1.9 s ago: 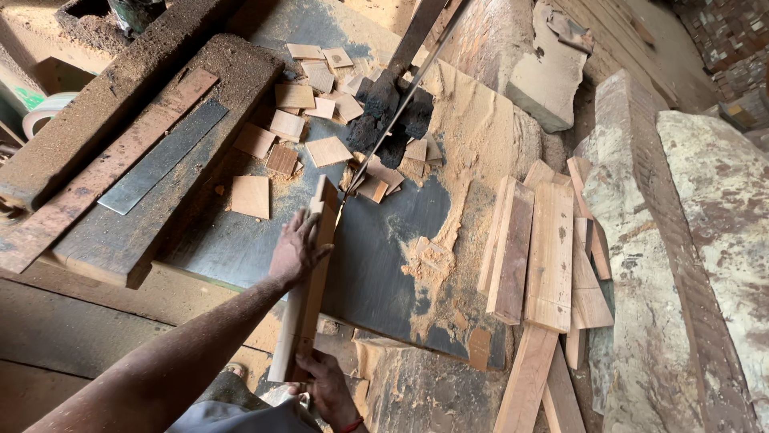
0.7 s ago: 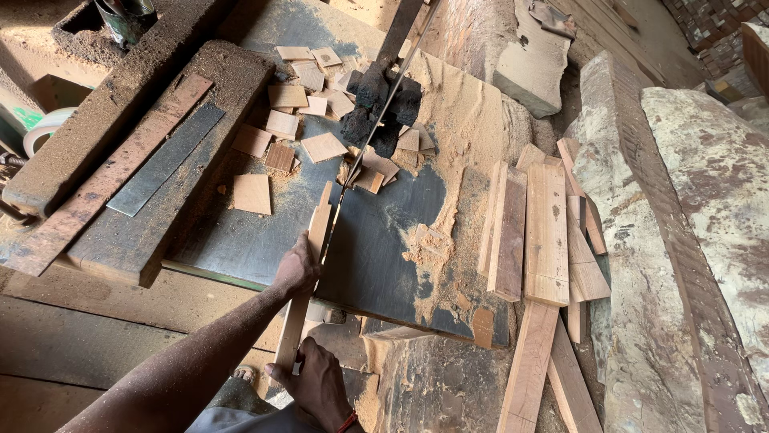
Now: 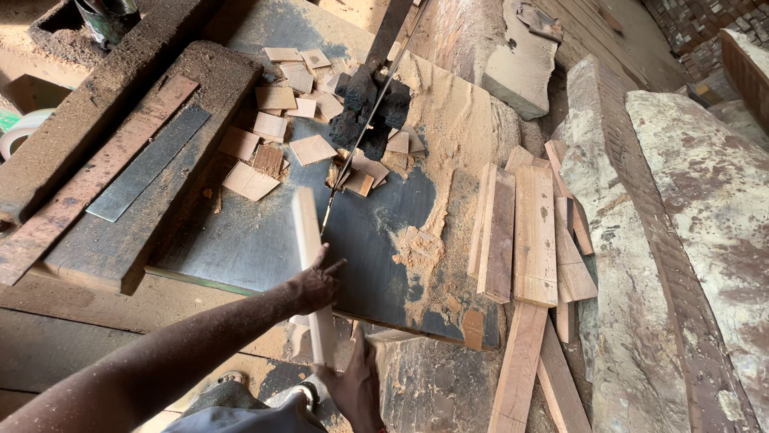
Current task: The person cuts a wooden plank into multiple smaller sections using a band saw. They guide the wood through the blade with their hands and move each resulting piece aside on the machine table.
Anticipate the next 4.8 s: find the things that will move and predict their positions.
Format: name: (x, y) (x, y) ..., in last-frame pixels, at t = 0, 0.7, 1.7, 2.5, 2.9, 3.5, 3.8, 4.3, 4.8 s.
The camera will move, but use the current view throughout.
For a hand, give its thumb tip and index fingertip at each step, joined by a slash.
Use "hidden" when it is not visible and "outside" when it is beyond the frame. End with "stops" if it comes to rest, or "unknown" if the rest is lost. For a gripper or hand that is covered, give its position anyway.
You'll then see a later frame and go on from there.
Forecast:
light wooden plank with notched end: (315, 279) (336, 268) (344, 296) (302, 279) (304, 269) (307, 264) stops
left hand: (321, 306)/(334, 303) (330, 287)/(349, 263) (337, 292)/(328, 262) (318, 259)/(305, 219) (321, 252)/(311, 211) (326, 246)/(313, 206) (326, 245)/(314, 205) stops
right hand: (314, 365)/(365, 327) (324, 341)/(316, 349) (348, 354)/(311, 359) (280, 328)/(290, 315) (285, 319)/(284, 313) (291, 309)/(288, 311) (291, 306)/(282, 311) stops

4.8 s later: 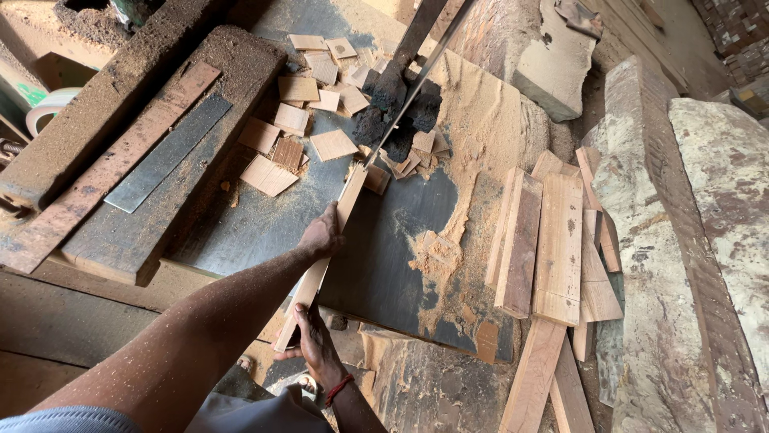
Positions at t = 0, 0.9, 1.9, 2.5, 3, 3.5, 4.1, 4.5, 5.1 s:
light wooden plank with notched end: (321, 259) (320, 255) (322, 254) (327, 247) (327, 245) (328, 245) (327, 242) (325, 262) (300, 296)
left hand: (339, 240)/(330, 199) (341, 236)/(329, 197) (340, 235)/(328, 197) (344, 230)/(332, 192) (346, 226)/(333, 189) (346, 225)/(335, 187) (344, 221)/(334, 187) (352, 239)/(326, 205) (305, 303)/(286, 288)
right hand: (304, 304)/(292, 307) (306, 301)/(303, 302) (308, 301)/(307, 304) (313, 298)/(311, 299) (314, 290)/(306, 296) (313, 287)/(306, 291) (315, 282)/(307, 291) (311, 311)/(302, 319) (320, 357)/(289, 359)

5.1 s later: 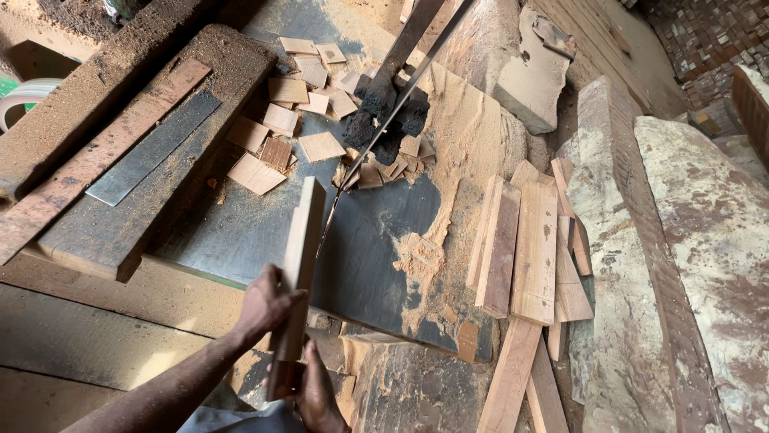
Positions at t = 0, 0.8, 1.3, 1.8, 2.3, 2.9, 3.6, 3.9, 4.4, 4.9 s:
light wooden plank with notched end: (297, 285) (304, 274) (308, 268) (310, 265) (311, 263) (310, 260) (311, 255) stops
left hand: (303, 291)/(281, 278) (320, 253)/(311, 212) (324, 247)/(316, 206) (326, 245)/(319, 204) (326, 242)/(318, 200) (327, 238)/(319, 198) (329, 234)/(321, 194) stops
right hand: (318, 343)/(285, 346) (284, 316)/(277, 317) (289, 308)/(277, 315) (291, 306)/(278, 311) (293, 303)/(280, 309) (293, 301)/(286, 307) (295, 296)/(291, 302) (298, 295)/(291, 303) (299, 293)/(293, 300) (301, 293)/(295, 296)

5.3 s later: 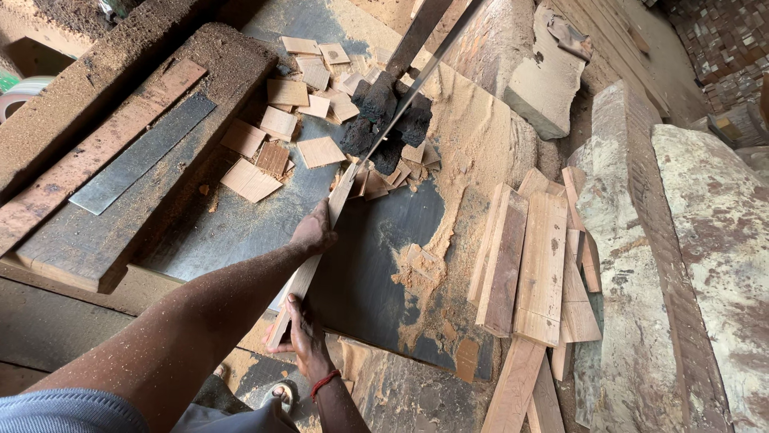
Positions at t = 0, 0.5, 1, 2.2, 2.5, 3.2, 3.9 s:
light wooden plank with notched end: (312, 256) (312, 254) (310, 277) (396, 215) (382, 270) (355, 300) (383, 329)
left hand: (331, 235)/(320, 195) (329, 232)/(320, 193) (327, 260)/(307, 222) (307, 336)/(298, 306) (305, 332)/(302, 320) (339, 349)/(343, 364) outside/(369, 390)
right hand: (297, 299)/(292, 301) (295, 292)/(292, 296) (304, 337)/(297, 336) (379, 240)/(415, 232) (347, 319)/(400, 306) (345, 357)/(377, 332) (391, 350)/(367, 341)

